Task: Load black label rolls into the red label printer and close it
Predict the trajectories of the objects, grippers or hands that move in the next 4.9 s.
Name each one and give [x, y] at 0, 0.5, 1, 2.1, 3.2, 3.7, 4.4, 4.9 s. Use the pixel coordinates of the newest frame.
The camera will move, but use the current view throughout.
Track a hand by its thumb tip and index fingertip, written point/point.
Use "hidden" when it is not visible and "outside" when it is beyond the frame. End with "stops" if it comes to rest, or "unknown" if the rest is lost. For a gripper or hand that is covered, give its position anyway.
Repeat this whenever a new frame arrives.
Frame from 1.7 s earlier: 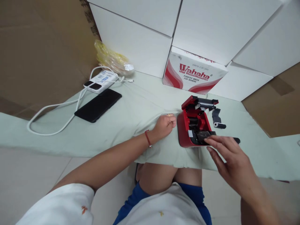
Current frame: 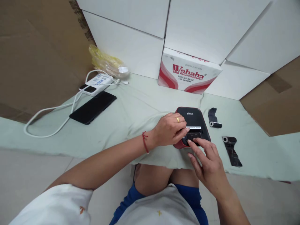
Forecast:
black label roll: [194, 136] [194, 137] [213, 134] stops
black label roll: [231, 149] [231, 149] [231, 149] [231, 149] [229, 146] [197, 131] [187, 121] [189, 124]
left hand: [187, 129]/[185, 132] [168, 136]/[176, 142] [166, 131]/[171, 136] [158, 121]/[162, 121] [159, 123]/[161, 125] [159, 124]/[161, 126] [159, 125]/[160, 127] [166, 107]/[170, 110]
right hand: [192, 154]/[188, 142] [196, 155]/[189, 141] [200, 129]/[194, 124] [218, 134]/[216, 128] [234, 145]/[229, 141] [206, 135]/[199, 124] [190, 123]/[184, 117] [199, 156]/[191, 142]

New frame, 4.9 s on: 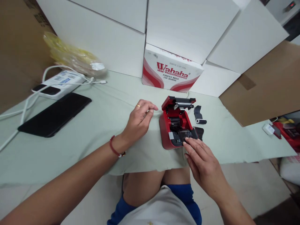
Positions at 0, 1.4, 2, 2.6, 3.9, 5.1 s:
black label roll: [200, 133] [200, 133] [200, 133] [200, 133] [200, 133] [185, 127]
black label roll: [177, 126] [183, 135] [182, 135] [177, 126] [212, 142] [215, 141]
left hand: [152, 109]/[156, 111] [174, 135]/[179, 133] [162, 141]/[169, 145] [160, 144]/[165, 148] [149, 130]/[156, 132] [149, 133]/[151, 137]
right hand: [189, 155]/[180, 142] [188, 151]/[183, 139] [189, 151]/[183, 138] [192, 135]/[185, 127] [215, 130]/[212, 130] [188, 126]/[180, 121]

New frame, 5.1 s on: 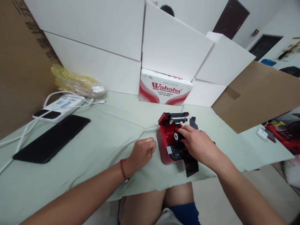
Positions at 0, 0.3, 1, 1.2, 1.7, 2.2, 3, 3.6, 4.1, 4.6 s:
red label printer with hinged black lid: [172, 137] [172, 137] [172, 137] [172, 137] [174, 138] [174, 137] [177, 140] [176, 137] stops
black label roll: [183, 140] [177, 145] [176, 140] [176, 140] [176, 141] [176, 141] [182, 149] [182, 150] [182, 150] [175, 139]
left hand: [148, 148]/[150, 153] [150, 149]/[151, 155] [144, 141]/[149, 147] [142, 127]/[148, 134] [165, 111]/[167, 108] [170, 114]/[172, 113] [172, 150]/[177, 148] [158, 157]/[171, 157] [161, 157]/[164, 163] [153, 128]/[149, 130]
right hand: [185, 138]/[177, 134] [176, 133]/[169, 130] [195, 171]/[186, 159] [194, 171]/[188, 158] [186, 170]/[180, 154] [183, 174]/[179, 157] [185, 174]/[180, 157] [188, 173]/[182, 158] [188, 171]/[182, 159] [177, 135]/[171, 131]

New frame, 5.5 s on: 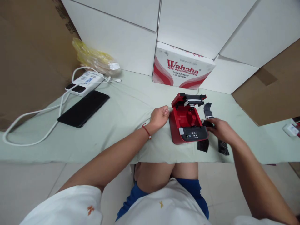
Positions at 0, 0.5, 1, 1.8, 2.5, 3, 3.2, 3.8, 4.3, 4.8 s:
black label roll: [205, 133] [204, 145] stops
black label roll with white backing: [208, 111] [210, 115] [231, 148] [187, 120] [206, 130] [211, 131] [212, 124] [202, 118] [194, 106] [187, 107]
left hand: [168, 113]/[164, 115] [167, 115]/[167, 113] [167, 114]/[167, 112] [191, 120]/[187, 113] [193, 120]/[186, 119] [192, 116]/[186, 114] [192, 113]/[185, 113] [186, 106]/[183, 112] [187, 138]/[189, 139] unknown
right hand: [208, 128]/[204, 123] [214, 122]/[211, 117] [236, 149]/[223, 144] [193, 125]/[186, 119] [199, 143]/[195, 134] [202, 140]/[196, 137] [204, 134]/[200, 131] [212, 112]/[210, 112] [215, 97]/[214, 96] [206, 100]/[205, 99]

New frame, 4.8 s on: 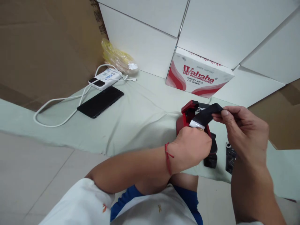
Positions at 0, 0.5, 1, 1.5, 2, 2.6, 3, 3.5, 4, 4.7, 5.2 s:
red label printer with hinged black lid: [193, 123] [193, 123] [193, 123] [193, 123] [193, 123] [195, 128] [198, 130] [195, 132] [194, 128] stops
black label roll with white backing: [202, 119] [201, 117] [197, 119] [198, 131] [198, 132] [197, 135] [206, 142] [206, 146] [205, 145] [194, 132] [233, 146]
right hand: [221, 113]/[219, 110] [219, 114]/[216, 109] [210, 122]/[209, 116] [207, 148]/[200, 143] [203, 163]/[201, 149] [200, 163]/[197, 149] [201, 164]/[197, 149] [201, 163]/[196, 150] [202, 164]/[196, 151] [194, 130]/[190, 126] [240, 145]/[233, 140]

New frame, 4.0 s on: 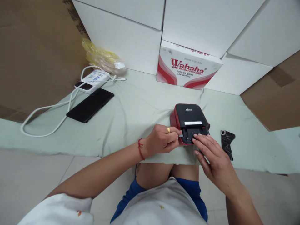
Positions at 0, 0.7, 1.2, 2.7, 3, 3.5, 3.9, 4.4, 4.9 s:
black label roll: [203, 146] [203, 146] [203, 146] [194, 127] [189, 126] [186, 122] stops
black label roll with white backing: [193, 133] [189, 123] [228, 133] [221, 123] stops
left hand: [176, 139]/[170, 145] [164, 116]/[164, 117] [165, 113]/[162, 111] [163, 118]/[166, 119] [163, 118]/[166, 119] [163, 118]/[166, 120] [163, 112]/[167, 114] [163, 114]/[167, 115] [160, 107]/[163, 108]
right hand: [197, 153]/[190, 141] [188, 123]/[184, 119] [232, 131]/[226, 127] [201, 125]/[194, 119] [192, 120]/[187, 114] [187, 117]/[183, 112] [216, 133]/[209, 126] [198, 147]/[193, 133] [200, 147]/[188, 135]

